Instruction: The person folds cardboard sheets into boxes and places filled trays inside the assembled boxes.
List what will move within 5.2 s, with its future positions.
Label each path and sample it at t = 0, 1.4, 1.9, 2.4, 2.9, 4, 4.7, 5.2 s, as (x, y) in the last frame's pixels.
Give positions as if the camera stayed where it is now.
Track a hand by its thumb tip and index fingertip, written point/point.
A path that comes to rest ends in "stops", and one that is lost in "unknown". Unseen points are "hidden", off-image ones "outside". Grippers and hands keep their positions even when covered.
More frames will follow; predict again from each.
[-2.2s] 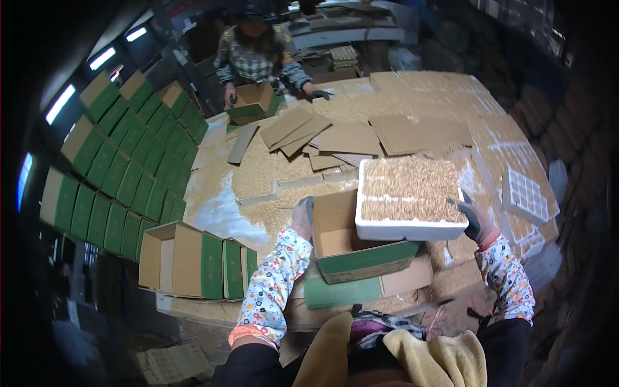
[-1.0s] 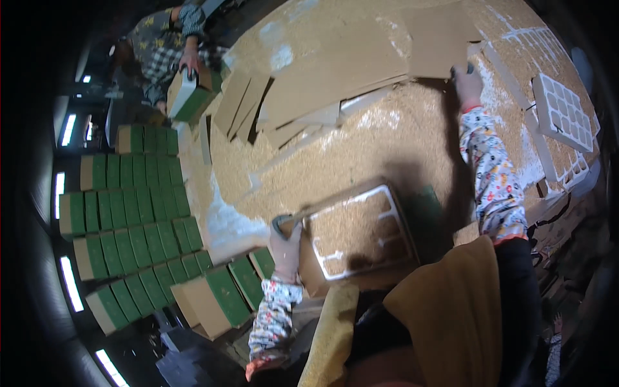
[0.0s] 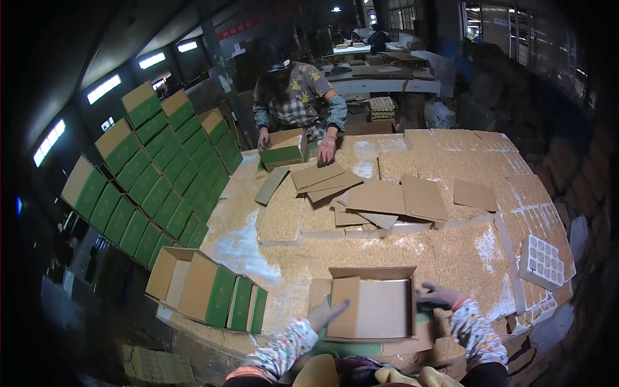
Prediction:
green and brown cardboard box: (372, 305) (175, 273) stops
green and brown cardboard box: (368, 346) (353, 322) (375, 305) (359, 309) (378, 307) (378, 298) (367, 303) (362, 294)
filled white foam tray: hidden hidden hidden hidden hidden (520, 286) (517, 291) (466, 278)
left hand: (336, 307)/(328, 290) (261, 340)/(263, 340) (306, 306)/(303, 304) (286, 271)/(283, 268) (372, 329)/(365, 316) (316, 323)/(317, 301) (299, 286)/(303, 262) (311, 267)/(309, 256)
right hand: (418, 292)/(419, 289) (334, 329)/(350, 312) (438, 307)/(439, 301) (441, 276)/(448, 268) (419, 271)/(428, 259) (406, 293)/(419, 286) (530, 311)/(527, 310) (480, 313)/(472, 305)

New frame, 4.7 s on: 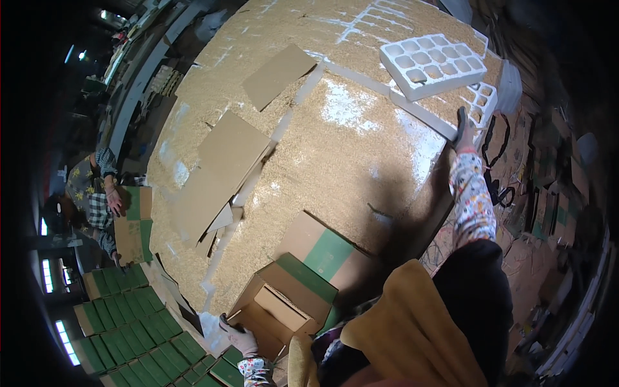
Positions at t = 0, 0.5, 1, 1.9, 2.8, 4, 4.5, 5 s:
green and brown cardboard box: (280, 305) (273, 290) (289, 287) (294, 289) (290, 293) outside outside outside
filled white foam tray: (432, 108) (334, 200) (277, 298) (294, 287) hidden hidden hidden hidden
brown cardboard sheet: hidden hidden (205, 211) (180, 246) outside stops
left hand: (242, 326)/(222, 313) (229, 308)/(222, 298) (242, 288)/(243, 277) (244, 306)/(242, 302) (264, 318)/(265, 311) outside outside (267, 381)/(244, 381)
right hand: (471, 116)/(464, 113) (398, 207)/(384, 197) (304, 286)/(309, 261) (233, 205)/(235, 187) (306, 243)/(302, 220) outside/(195, 374) outside (287, 278)/(284, 252)

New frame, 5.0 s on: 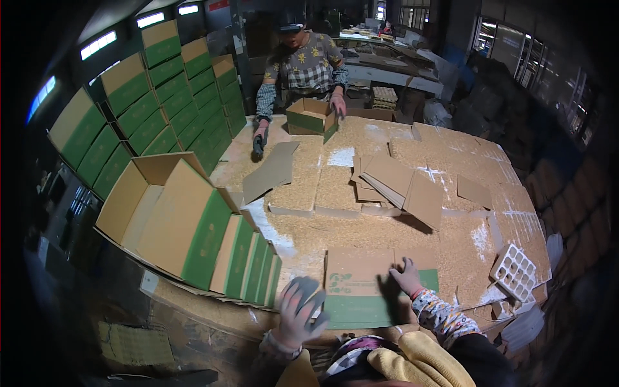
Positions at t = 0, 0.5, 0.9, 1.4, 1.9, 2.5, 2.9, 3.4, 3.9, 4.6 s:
green and brown cardboard box: (377, 287) (406, 262) (408, 254) (406, 267) (390, 277) (385, 285) (384, 286) (385, 284) (397, 271) (391, 279)
filled white foam tray: hidden hidden hidden hidden hidden (441, 215) (433, 209) (460, 242) (459, 235) (394, 277)
brown cardboard sheet: (424, 199) (424, 199) (424, 199) (424, 199) (424, 199) (424, 199) (424, 199) (444, 222) (443, 225) (442, 229)
left hand: (318, 310)/(298, 286) (347, 258)/(335, 252) (349, 222)/(347, 224) (400, 294)/(387, 261) (369, 270)/(365, 275) (357, 262)/(354, 252) (357, 264)/(354, 253) (353, 261)/(352, 249) (359, 233)/(357, 233) (358, 253)/(354, 242)
right hand: (390, 272)/(404, 259) (465, 254)/(459, 250) (470, 239)/(469, 240) (429, 258)/(437, 240) (441, 268)/(425, 267) (438, 231)/(433, 234) (439, 218)/(438, 227) (479, 253)/(472, 255) (488, 241)/(478, 236) (437, 255)/(444, 233)

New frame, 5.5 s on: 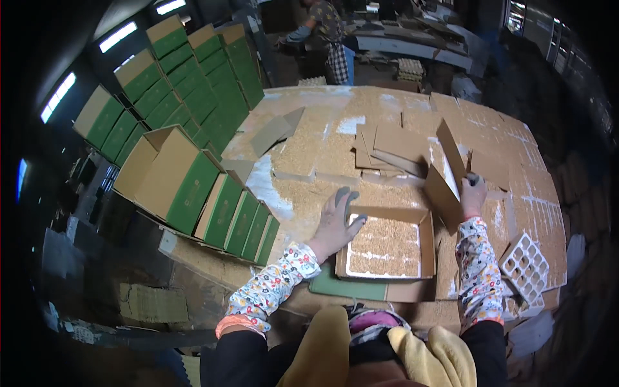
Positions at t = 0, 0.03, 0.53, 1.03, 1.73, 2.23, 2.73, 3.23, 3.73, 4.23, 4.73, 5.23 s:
green and brown cardboard box: (387, 244) (387, 244) (387, 244) (375, 250) (231, 118) (154, 164) stops
brown cardboard sheet: (452, 150) (450, 164) (385, 237) (367, 252) (367, 252) (367, 252) hidden hidden hidden hidden hidden hidden
green and brown cardboard box: (368, 288) (368, 288) (368, 288) (368, 288) (368, 288) (368, 288) (368, 288) (376, 264) (391, 231) (398, 231) (382, 240) (396, 222)
brown cardboard sheet: (442, 196) (442, 199) (426, 216) stops
left hand: (360, 218)/(349, 192) (361, 221)/(351, 193) (372, 262)/(374, 244) (355, 242)/(346, 240) (128, 195)/(131, 192) (142, 206)/(151, 196) (141, 198)/(144, 191) (317, 270)/(296, 262) (325, 209)/(317, 201) (372, 238)/(360, 227) (357, 240)/(335, 223) (351, 259)/(348, 234)
right hand: (460, 183)/(462, 179) (459, 185)/(461, 180) (401, 242)/(405, 226) (405, 252)/(412, 240) (305, 127)/(296, 131) (218, 188)/(233, 161) (220, 243)/(229, 218) (431, 275)/(450, 267) (473, 223)/(469, 218) (452, 205)/(448, 203) (425, 190)/(427, 195) (482, 215)/(443, 213)

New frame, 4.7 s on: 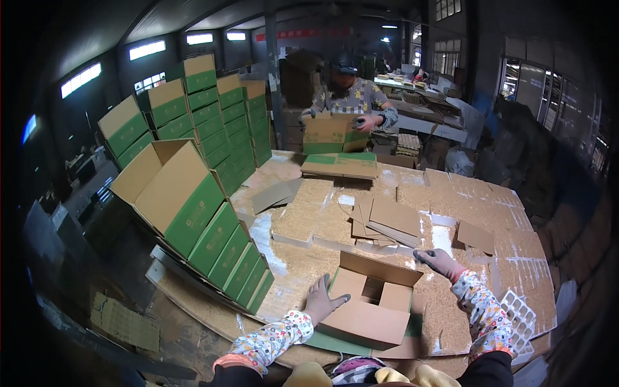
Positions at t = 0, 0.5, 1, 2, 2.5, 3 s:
green and brown cardboard box: (372, 300) (386, 287) (348, 313) (342, 326) (367, 323) (368, 310)
filled white foam tray: hidden hidden (483, 249) (471, 261) (434, 275) (403, 276)
brown cardboard sheet: (475, 237) (475, 237) (475, 237) (463, 248) (455, 252) (442, 259)
left hand: (350, 296)/(331, 281) (343, 313)/(342, 291) (343, 277)/(339, 273) (343, 289)/(339, 280) (360, 257)/(364, 266) (357, 268)/(350, 272)
right hand: (416, 256)/(418, 261) (467, 276)/(431, 277) (429, 290)/(419, 293) (469, 276)/(463, 273) (455, 297)/(454, 282) (411, 304)/(422, 291)

